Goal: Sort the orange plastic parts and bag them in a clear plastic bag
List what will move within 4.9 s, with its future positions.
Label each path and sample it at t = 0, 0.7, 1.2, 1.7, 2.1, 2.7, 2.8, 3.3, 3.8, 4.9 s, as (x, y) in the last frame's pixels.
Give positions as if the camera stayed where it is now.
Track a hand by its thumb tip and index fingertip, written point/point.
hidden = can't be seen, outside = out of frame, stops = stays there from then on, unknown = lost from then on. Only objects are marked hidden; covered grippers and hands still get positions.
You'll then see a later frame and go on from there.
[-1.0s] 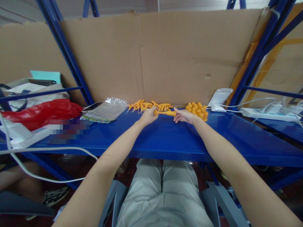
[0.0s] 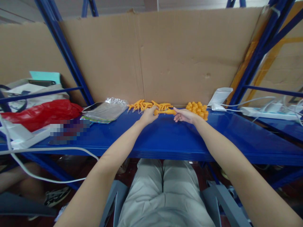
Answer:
orange T-handle corkscrew: (159, 112) (158, 113) (159, 112) (159, 112) (159, 112) (158, 112) (158, 112) (158, 112) (156, 110) (181, 114)
orange flared plastic sleeve: (170, 112) (170, 113) (170, 112) (170, 113) (170, 113) (169, 112) (169, 112) (169, 113) (165, 115) (186, 119)
left hand: (156, 114)/(158, 110) (157, 115)/(159, 110) (157, 115)/(159, 110) (157, 115)/(159, 111) (157, 115)/(160, 111) (156, 114)/(159, 110) (156, 114)/(158, 110) (157, 114)/(159, 110) (153, 110)/(157, 108) (180, 115)/(182, 116)
right hand: (172, 108)/(174, 114) (171, 108)/(173, 114) (172, 105)/(173, 115) (172, 107)/(174, 115) (172, 107)/(174, 114) (171, 109)/(172, 114) (171, 109)/(172, 114) (171, 109)/(172, 115) (188, 97)/(186, 98) (185, 114)/(184, 115)

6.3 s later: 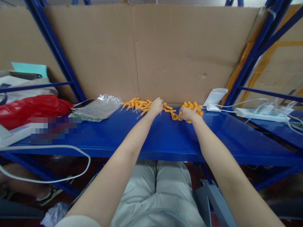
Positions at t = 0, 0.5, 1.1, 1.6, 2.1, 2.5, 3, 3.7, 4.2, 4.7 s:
orange T-handle corkscrew: (162, 105) (161, 98) (162, 119) (161, 119) (159, 122) (157, 115) stops
orange flared plastic sleeve: hidden hidden (178, 118) (178, 118) (178, 117) (176, 115) (174, 115) (175, 112) (176, 112) (169, 113)
left hand: (162, 103)/(163, 105) (159, 99)/(161, 100) (163, 116)/(166, 114) (156, 119)/(159, 117) (154, 123)/(157, 121) (154, 118)/(156, 114) stops
right hand: (179, 117)/(179, 116) (180, 116)/(179, 116) (174, 115)/(177, 115) (174, 115)/(176, 114) (177, 120)/(177, 117) (178, 119)/(176, 115) (178, 116)/(173, 114) (177, 113)/(174, 111) (179, 113)/(176, 111) (170, 116)/(168, 110)

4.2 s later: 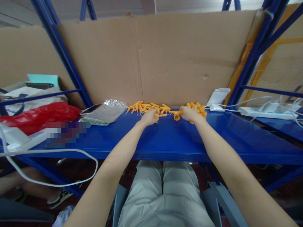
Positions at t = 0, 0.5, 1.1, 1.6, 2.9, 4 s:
orange flared plastic sleeve: (179, 113) (173, 114) (171, 112) stops
right hand: (183, 114)/(179, 112) (174, 118)/(172, 112) (174, 114)/(171, 107) (171, 110)/(172, 113) (170, 109)/(173, 116) (171, 111)/(172, 112)

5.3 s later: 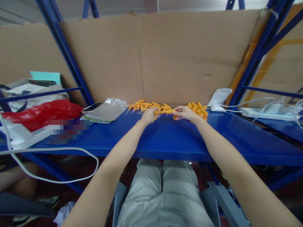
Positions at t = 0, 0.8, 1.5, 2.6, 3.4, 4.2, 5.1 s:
orange T-handle corkscrew: (159, 112) (160, 112) (160, 112) (163, 110) (174, 110) stops
orange flared plastic sleeve: (170, 111) (171, 111) (171, 111) (168, 118) (173, 116) stops
left hand: (158, 117)/(159, 111) (159, 116)/(160, 110) (159, 116)/(161, 110) (161, 109)/(165, 108) (171, 112)/(177, 112) (165, 107)/(167, 109) (146, 93)/(146, 92)
right hand: (171, 113)/(173, 112) (172, 107)/(175, 113) (171, 107)/(175, 115) (175, 114)/(172, 113) (179, 116)/(174, 116) stops

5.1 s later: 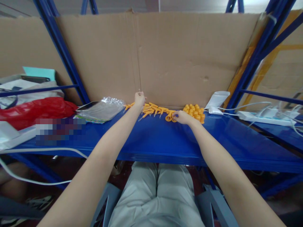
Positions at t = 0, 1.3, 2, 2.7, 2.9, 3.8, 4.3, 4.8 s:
orange T-handle corkscrew: (143, 100) (157, 120) (159, 115) (157, 115) (157, 113) (156, 112) stops
left hand: (143, 94)/(143, 93) (160, 120)/(160, 115) (159, 117)/(161, 117) (157, 116)/(157, 113) (157, 117)/(158, 110) (157, 114)/(158, 109) (154, 114)/(156, 109) (154, 114)/(156, 109)
right hand: (175, 118)/(170, 118) (174, 118)/(170, 117) (167, 109)/(167, 113) (168, 110)/(168, 113) (168, 108)/(169, 111) (168, 103)/(169, 110) unknown

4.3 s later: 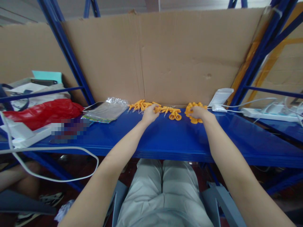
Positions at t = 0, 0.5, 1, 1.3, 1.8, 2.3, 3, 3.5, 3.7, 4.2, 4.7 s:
orange flared plastic sleeve: hidden hidden hidden (193, 106) (192, 98) (180, 107) (178, 109) (174, 111) stops

